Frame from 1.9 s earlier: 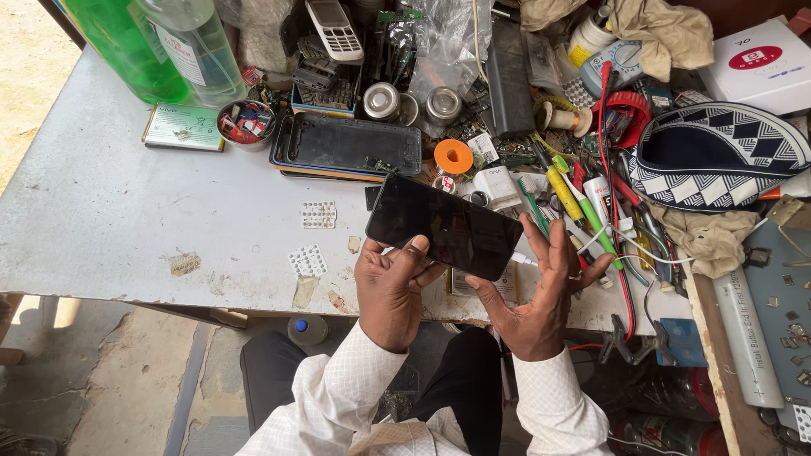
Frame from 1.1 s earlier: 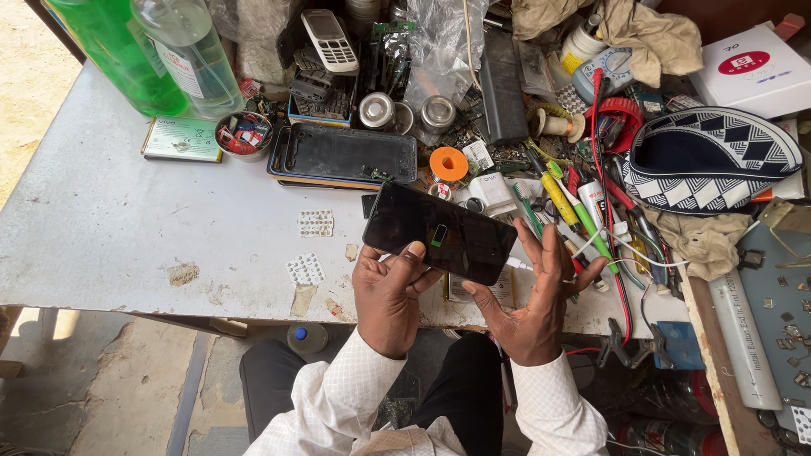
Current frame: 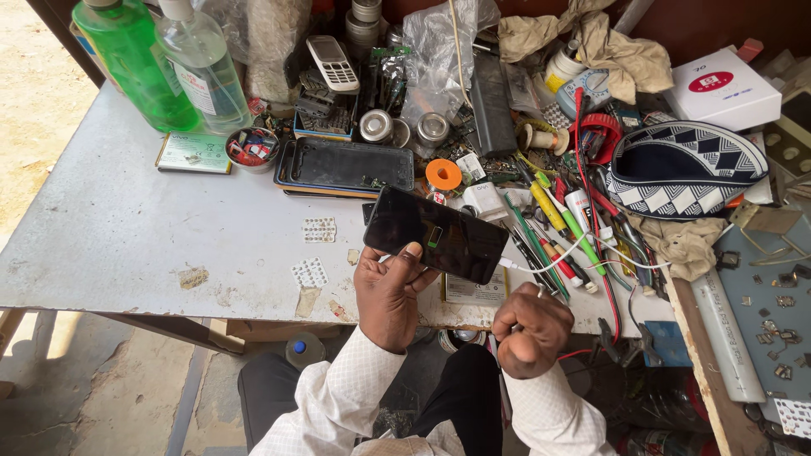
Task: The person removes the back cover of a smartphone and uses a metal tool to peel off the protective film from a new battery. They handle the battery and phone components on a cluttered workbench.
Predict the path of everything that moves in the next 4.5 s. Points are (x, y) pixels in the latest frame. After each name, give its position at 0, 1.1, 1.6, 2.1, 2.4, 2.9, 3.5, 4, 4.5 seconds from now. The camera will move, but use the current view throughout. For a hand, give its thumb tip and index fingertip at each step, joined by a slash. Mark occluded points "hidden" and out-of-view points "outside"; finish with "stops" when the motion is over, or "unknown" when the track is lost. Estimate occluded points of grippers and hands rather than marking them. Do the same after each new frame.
right hand: (531, 348)/(505, 328) (513, 294)/(510, 317) (512, 292)/(506, 309) (515, 292)/(507, 304) (518, 291)/(506, 301) stops

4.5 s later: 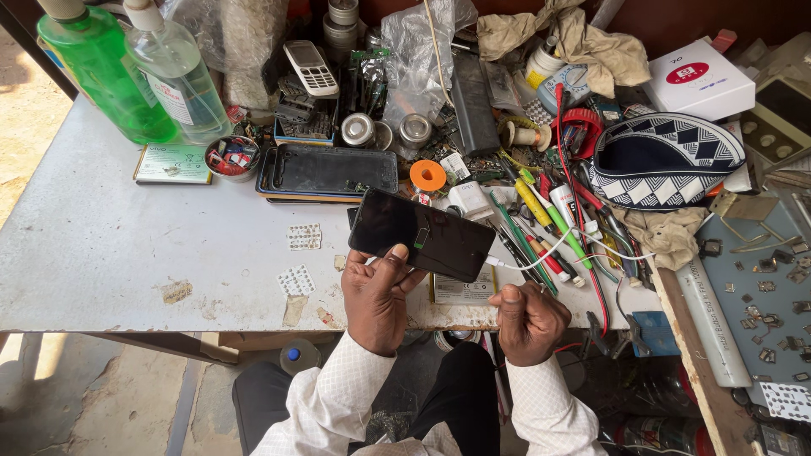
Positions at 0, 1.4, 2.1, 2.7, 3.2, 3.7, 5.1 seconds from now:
black smartphone with open back: (422, 236) (423, 236) (425, 234) (426, 274) (419, 274) (408, 279) (396, 294)
white battery with green pull tab: hidden hidden hidden (454, 280) (440, 278) (428, 282) (416, 295)
grey battery with yellow edge: (461, 288) (461, 288) (461, 288) (461, 288) hidden hidden (471, 262)
left hand: (396, 251)/(383, 239) (397, 254)/(383, 242) (401, 249)/(391, 240) (403, 268)/(387, 253) (402, 283)/(381, 221) (374, 333)/(326, 222) (361, 336)/(355, 238)
right hand: (509, 285)/(496, 301) (511, 287)/(499, 304) (524, 243)/(541, 225) (494, 322)/(428, 217) (458, 334)/(447, 207) (445, 325)/(449, 222) (482, 263)/(482, 227)

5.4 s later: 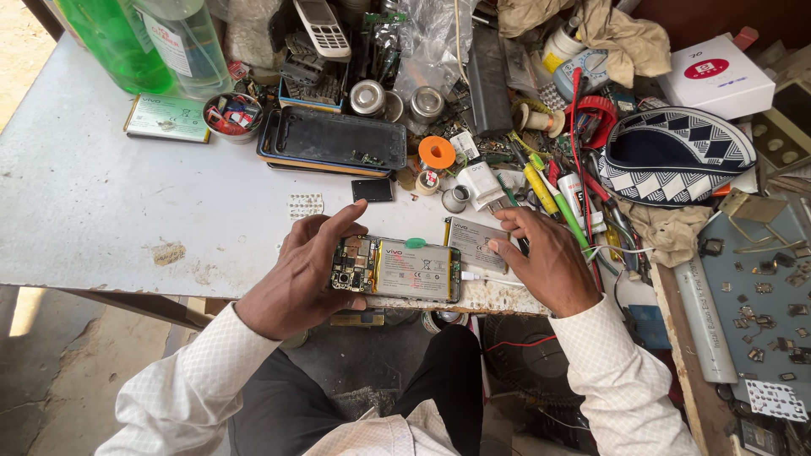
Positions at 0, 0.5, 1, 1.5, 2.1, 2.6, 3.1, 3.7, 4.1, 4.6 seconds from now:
left hand: (358, 312)/(359, 202) (363, 312)/(357, 203) (367, 311)/(351, 198) (348, 307)/(348, 196) (347, 307)/(341, 196) (350, 310)/(341, 198) (349, 307)/(341, 196) (348, 308)/(342, 197) stops
right hand: (489, 247)/(499, 214) (490, 272)/(505, 212) (501, 270)/(516, 214) (469, 315)/(469, 243) (451, 326)/(461, 257) (459, 352)/(459, 285) (450, 342)/(453, 264) (449, 318)/(444, 247) (395, 260)/(390, 239) (393, 259)/(389, 248)

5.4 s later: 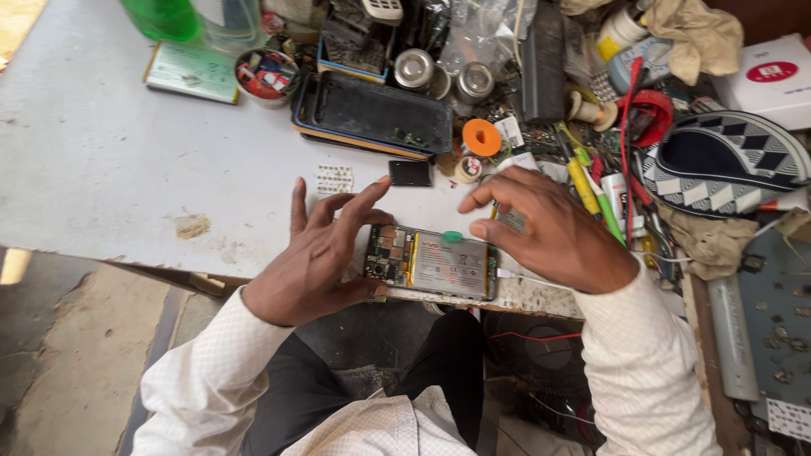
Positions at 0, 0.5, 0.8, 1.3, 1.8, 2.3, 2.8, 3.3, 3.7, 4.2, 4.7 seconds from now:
black smartphone with open back: (430, 262) (432, 261) (430, 260) (430, 260) (430, 260) (431, 261) (429, 260) (372, 232) (333, 211) stops
white battery with green pull tab: (449, 265) (446, 264) (443, 263) (441, 260) (444, 261) (446, 260) (451, 260) (516, 274) (482, 286) (467, 299) (478, 287)
white charging cable: (640, 257) (631, 268) (632, 272) (638, 273) (671, 285) (663, 293) stops
left hand: (375, 292)/(382, 180) (369, 289)/(373, 179) (368, 291)/(371, 178) (362, 286)/(369, 175) (369, 287)/(376, 176) (370, 288)/(375, 174) (368, 288)/(379, 176) (306, 262)/(304, 160) (275, 243)/(263, 138) (449, 283)/(458, 265) (472, 264)/(478, 247)
right hand: (476, 234)/(473, 215) (496, 288)/(502, 268) (495, 284)/(502, 269) (494, 276)/(501, 265) (534, 339)/(546, 304) (467, 299)/(472, 224) (468, 301)/(482, 220) (520, 316)/(570, 252) (477, 331)/(532, 283) (454, 334)/(510, 295) (576, 281)/(591, 262)

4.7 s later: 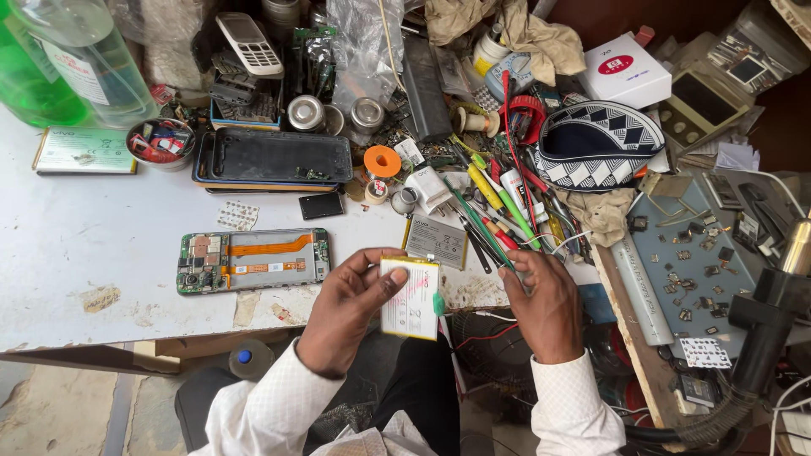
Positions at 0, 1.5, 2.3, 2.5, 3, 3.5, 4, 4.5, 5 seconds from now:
white battery with green pull tab: (411, 298) (402, 267) (343, 320) (347, 292) (372, 267) (378, 270) (384, 280) (382, 287) (380, 291)
metal tweezers: hidden (513, 265) (429, 214) (409, 202) (467, 236) (445, 225) (424, 184) (414, 192) (411, 194)
left hand: (400, 277)/(404, 261) (399, 249)/(399, 236) (335, 301)/(343, 283) (337, 271)/(347, 251) (366, 247)/(376, 229) (370, 248)/(387, 230) (392, 263)/(400, 244) (395, 270)/(403, 251) (392, 278)/(402, 262)
right hand: (505, 273)/(514, 253) (523, 252)/(535, 247) (304, 279)/(321, 230) (391, 225)/(385, 190) (433, 242)/(449, 223) (411, 234)/(425, 212) (410, 212)/(403, 199) (404, 219)/(395, 208) (401, 219)/(392, 210)

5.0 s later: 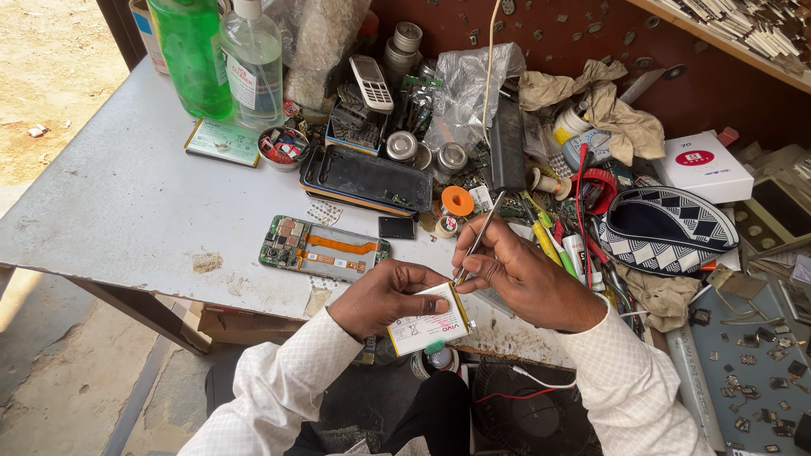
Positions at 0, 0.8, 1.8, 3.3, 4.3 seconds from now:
white battery with green pull tab: (426, 319) (428, 300) (431, 303) (429, 303) (437, 302)
metal tweezers: (480, 236) (550, 315) (500, 268) (539, 243) (521, 318)
left hand: (441, 309)/(452, 297) (433, 280)/(437, 267) (436, 285)/(439, 269) (427, 280)/(430, 267) (430, 279)/(430, 264)
right hand: (467, 255)/(459, 246) (508, 306)/(534, 299) (479, 295)/(472, 290) (526, 277)/(521, 248) (484, 302)/(504, 294)

